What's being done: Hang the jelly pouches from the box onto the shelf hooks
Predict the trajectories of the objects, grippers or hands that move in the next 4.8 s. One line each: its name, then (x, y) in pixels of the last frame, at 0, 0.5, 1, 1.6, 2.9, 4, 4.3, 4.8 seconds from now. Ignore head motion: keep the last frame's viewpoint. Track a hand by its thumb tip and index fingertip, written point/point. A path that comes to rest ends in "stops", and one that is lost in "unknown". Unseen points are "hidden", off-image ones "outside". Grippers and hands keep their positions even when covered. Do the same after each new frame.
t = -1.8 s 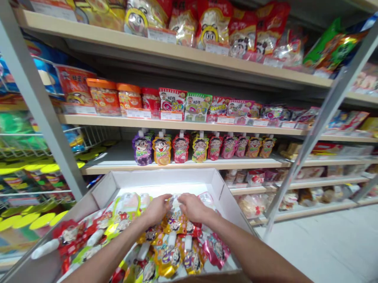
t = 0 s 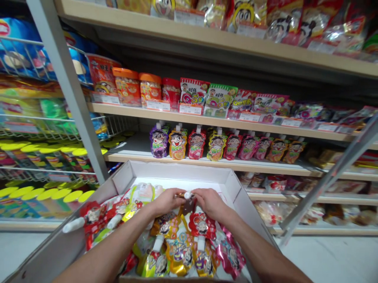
orange jelly pouch: (188, 203) (189, 191) (189, 190) (190, 192) (177, 184) (176, 145) stops
left hand: (187, 203)/(192, 199) (186, 186)/(188, 187) (185, 179)/(188, 178) (185, 176)/(186, 173) (175, 175)/(178, 174) unknown
right hand: (196, 196)/(190, 198) (198, 185)/(192, 184) (198, 182)/(196, 190) (194, 187)/(188, 189) (189, 187)/(186, 191) (184, 151)/(182, 153) (185, 151)/(182, 150) (193, 189)/(187, 184)

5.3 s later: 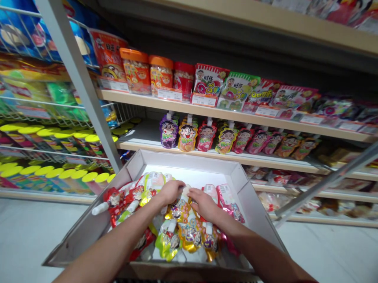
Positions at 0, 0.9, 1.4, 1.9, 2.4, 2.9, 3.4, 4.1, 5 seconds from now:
orange jelly pouch: (178, 208) (178, 207) (177, 205) (191, 191) (188, 184) (188, 183) (190, 175) (185, 137) (188, 136)
left hand: (182, 190)/(187, 188) (181, 188)/(186, 187) (182, 188)/(188, 186) (180, 195)/(191, 186) (187, 174)/(191, 174) (184, 169)/(190, 173) (185, 176)/(185, 180) (181, 144)/(180, 142) (184, 176)/(185, 170)
right hand: (194, 204)/(186, 195) (189, 201)/(183, 194) (188, 199)/(185, 198) (202, 183)/(198, 182) (198, 182)/(194, 180) (196, 182)/(191, 180) (197, 173)/(193, 176) (192, 139)/(190, 143) (195, 176)/(191, 171)

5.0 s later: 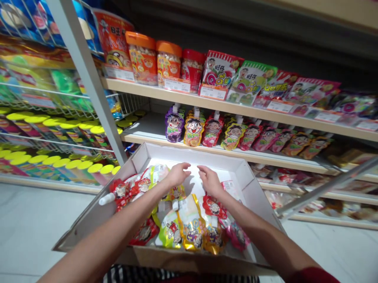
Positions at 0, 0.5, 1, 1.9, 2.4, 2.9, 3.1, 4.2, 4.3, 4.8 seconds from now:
orange jelly pouch: (191, 224) (193, 226) (193, 224) (203, 204) (202, 205) (205, 193) (201, 207) (209, 181) (206, 178) (211, 181)
left hand: (189, 171)/(189, 165) (190, 198)/(192, 197) (191, 196)/(193, 196) (188, 197)/(195, 179) (190, 194)/(203, 185) (192, 179)/(195, 184) (193, 188)/(197, 187) (199, 188)/(202, 177) (197, 176)/(200, 173) (203, 167)/(202, 167)
right hand: (201, 171)/(197, 166) (196, 196)/(195, 199) (197, 195)/(194, 199) (209, 181)/(210, 187) (206, 182)/(207, 181) (205, 183)/(202, 186) (201, 188)/(197, 187) (210, 175)/(209, 175) (209, 177)/(206, 176) (196, 186)/(194, 179)

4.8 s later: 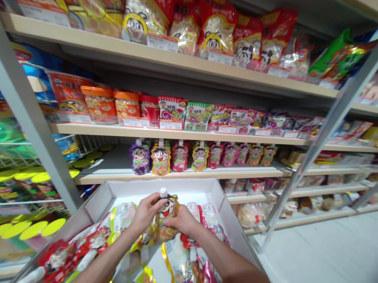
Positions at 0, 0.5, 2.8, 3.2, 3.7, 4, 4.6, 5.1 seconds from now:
orange jelly pouch: (168, 216) (159, 218) (160, 160) stops
red jelly pouch: (191, 235) (191, 235) (191, 235) (191, 235) (189, 233) (190, 229) (184, 214) (181, 210)
left hand: (167, 200)/(168, 199) (161, 194)/(162, 194) unknown
right hand: (163, 224)/(161, 215) (160, 237)/(157, 220) (164, 165)/(165, 165) (167, 177)/(170, 168) (195, 213)/(190, 207) (198, 220)/(194, 216) (195, 213)/(190, 208) (189, 203)/(188, 205)

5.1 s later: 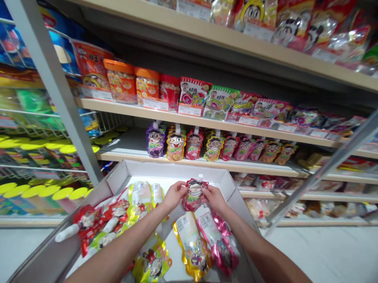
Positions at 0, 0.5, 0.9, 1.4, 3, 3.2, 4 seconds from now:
red jelly pouch: (194, 195) (192, 195) (187, 195) (177, 188) (128, 138) stops
yellow-green jelly pouch: (140, 203) (140, 203) (140, 203) (140, 203) (140, 203) (140, 203) (139, 213)
left hand: (189, 188)/(188, 186) (187, 186)/(185, 189) (181, 185)/(179, 187) (172, 178)/(171, 180) (121, 141)/(120, 135) (126, 156)/(130, 151) (141, 193)/(146, 193)
right hand: (201, 189)/(199, 191) (200, 189)/(198, 192) (195, 189)/(193, 191) (186, 183)/(184, 184) (136, 144)/(136, 139) (142, 163)/(140, 156) (150, 229)/(142, 207)

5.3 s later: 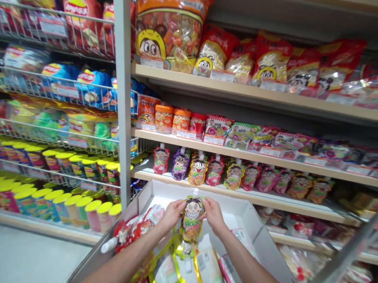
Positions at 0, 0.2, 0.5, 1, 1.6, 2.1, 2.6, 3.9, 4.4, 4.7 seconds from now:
yellow-green jelly pouch: (192, 218) (193, 216) (191, 217) (193, 214) (191, 217) (186, 216) (183, 217) (189, 224) stops
red jelly pouch: (145, 225) (145, 225) (145, 225) (145, 225) (145, 225) (145, 225) hidden (213, 199) (221, 183) (219, 177)
left hand: (190, 202)/(192, 207) (189, 201)/(190, 206) (189, 207)/(187, 212) (189, 208)/(189, 212) (186, 210)/(186, 215) (170, 203)/(171, 203) unknown
right hand: (201, 199)/(199, 205) (202, 203)/(199, 204) (202, 210)/(199, 213) (204, 208)/(201, 211) (201, 209)/(200, 212) (196, 207)/(194, 209) (187, 219)/(185, 204) (219, 203)/(217, 208) (225, 188)/(222, 191) (224, 183)/(221, 186)

